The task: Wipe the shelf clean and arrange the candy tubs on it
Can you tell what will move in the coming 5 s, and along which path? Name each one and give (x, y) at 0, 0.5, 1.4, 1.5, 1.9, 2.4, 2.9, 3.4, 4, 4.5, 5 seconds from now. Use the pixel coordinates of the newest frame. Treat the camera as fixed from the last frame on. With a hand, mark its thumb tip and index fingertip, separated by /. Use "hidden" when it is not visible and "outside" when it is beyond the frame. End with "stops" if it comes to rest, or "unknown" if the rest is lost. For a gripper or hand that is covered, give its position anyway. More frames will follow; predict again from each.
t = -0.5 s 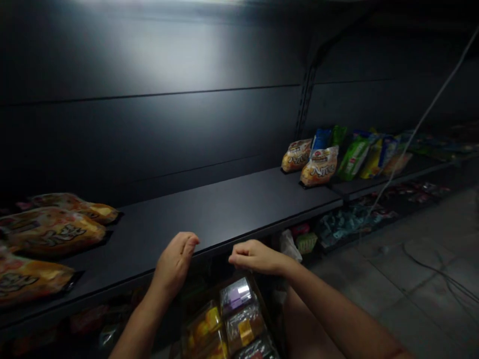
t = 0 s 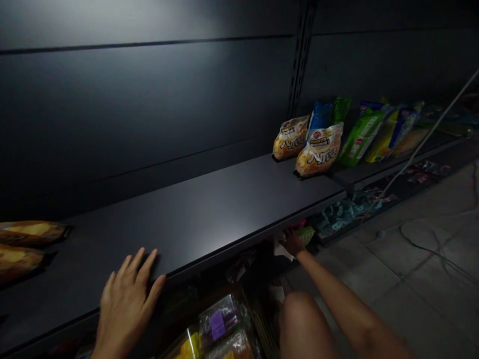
white cleaning cloth: (283, 247) (259, 244) (163, 231) (164, 231) (100, 225) (191, 271) (175, 327) (152, 353) (178, 279) (183, 274) (184, 274)
clear spray bottle with black nozzle: hidden hidden hidden hidden (146, 247) (178, 245) (190, 281) (249, 236) (297, 263) (283, 259) hidden
left hand: (160, 277)/(154, 253) (160, 277)/(151, 252) (124, 233)/(126, 218) (110, 228)/(124, 217) outside/(10, 226) (175, 262)/(173, 235) (125, 340)/(144, 308) outside/(124, 329) (159, 271)/(167, 254) (179, 251)/(179, 245) (176, 251)/(179, 246)

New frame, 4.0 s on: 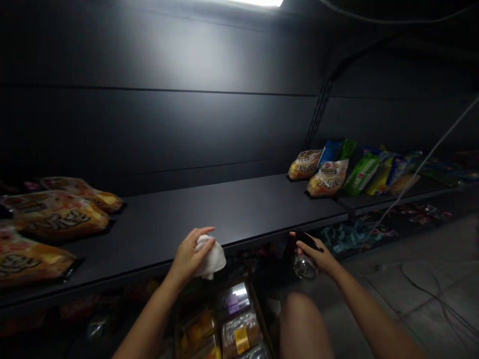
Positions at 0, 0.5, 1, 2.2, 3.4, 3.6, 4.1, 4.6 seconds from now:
white cleaning cloth: (211, 256) (218, 249) (219, 249) (274, 189) (266, 194) (279, 195) (267, 176) (270, 176)
clear spray bottle with black nozzle: (305, 261) (286, 272) hidden (281, 266) stops
left hand: (212, 239)/(214, 231) (218, 233)/(215, 230) (218, 231)/(216, 230) (198, 238)/(193, 246) (196, 238)/(194, 242) stops
right hand: (298, 242)/(292, 234) (284, 261)/(283, 253) unknown

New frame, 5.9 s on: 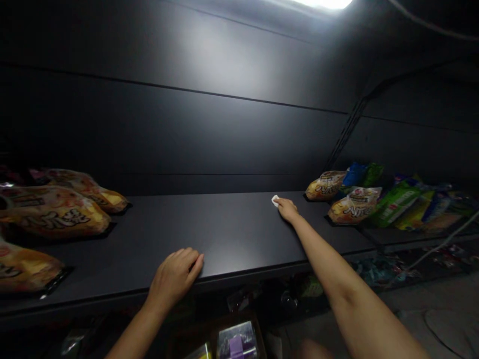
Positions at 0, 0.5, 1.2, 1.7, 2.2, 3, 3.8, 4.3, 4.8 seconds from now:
white cleaning cloth: (276, 200) (275, 218) (240, 195) (219, 204) (235, 256) (244, 220) (343, 235) (272, 231) (226, 245)
left hand: (202, 258)/(196, 268) (203, 258)/(197, 267) (201, 258)/(196, 267) (200, 257)/(195, 268) (201, 258)/(196, 267) (202, 259)/(196, 268) (204, 261)/(199, 265) (173, 269)/(165, 282) (140, 259)/(137, 269)
right hand: (279, 206)/(271, 201) (283, 228)/(272, 220) (244, 201)/(238, 197) (228, 208)/(221, 204) (246, 259)/(230, 258) (252, 230)/(242, 224) (346, 245)/(337, 235) (279, 245)/(268, 235) (238, 257)/(222, 252)

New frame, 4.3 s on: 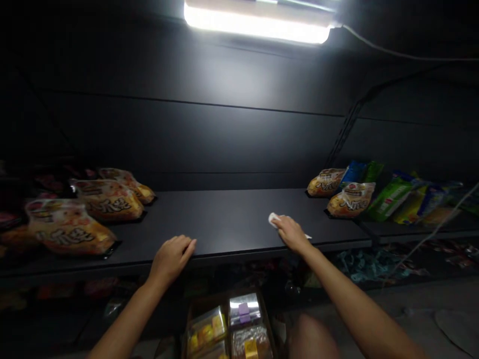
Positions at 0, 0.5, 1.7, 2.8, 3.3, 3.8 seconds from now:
white cleaning cloth: (275, 219) (236, 228) (215, 191) (161, 198) (129, 245) (239, 236)
left hand: (196, 241)/(190, 251) (171, 234)/(168, 243) (168, 233)/(166, 242) (163, 238)/(161, 246) (151, 247)/(157, 250) (154, 235)/(155, 244)
right hand: (280, 231)/(271, 222) (245, 238)/(232, 234) (215, 195)/(210, 193) (163, 203)/(158, 201) (137, 251)/(128, 250) (249, 245)/(239, 242)

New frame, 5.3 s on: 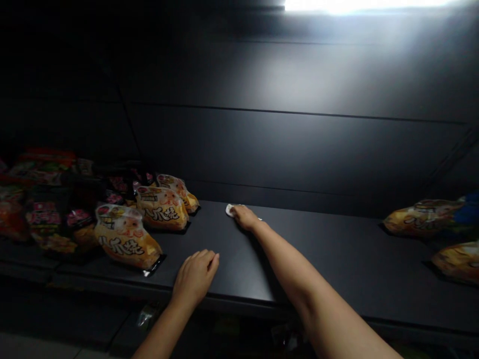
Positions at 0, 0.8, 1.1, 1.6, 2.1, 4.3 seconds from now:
white cleaning cloth: (231, 210) (352, 215) (284, 210) (244, 241) (236, 251) outside
left hand: (217, 256)/(214, 268) (220, 256)/(217, 266) (217, 256)/(214, 267) (211, 258)/(209, 267) (210, 258)/(210, 266) (244, 267)/(238, 267)
right hand: (236, 216)/(230, 211) (349, 218)/(348, 219) (282, 214)/(282, 213) (256, 253)/(247, 245) (250, 263)/(239, 251) outside

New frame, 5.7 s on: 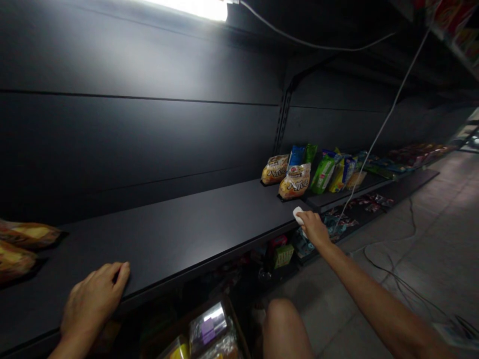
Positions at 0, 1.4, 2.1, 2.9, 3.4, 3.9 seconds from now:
white cleaning cloth: (298, 214) (163, 276) (233, 246) (153, 284) (217, 254) (108, 303)
left hand: (127, 268)/(126, 271) (124, 268)/(123, 278) (122, 269)/(122, 278) (116, 270)/(117, 281) (112, 268)/(117, 276) outside
right hand: (305, 226)/(296, 215) (169, 294)/(155, 287) (238, 253)/(230, 250) (160, 297)/(141, 295) (221, 263)/(211, 258) (119, 317)/(95, 316)

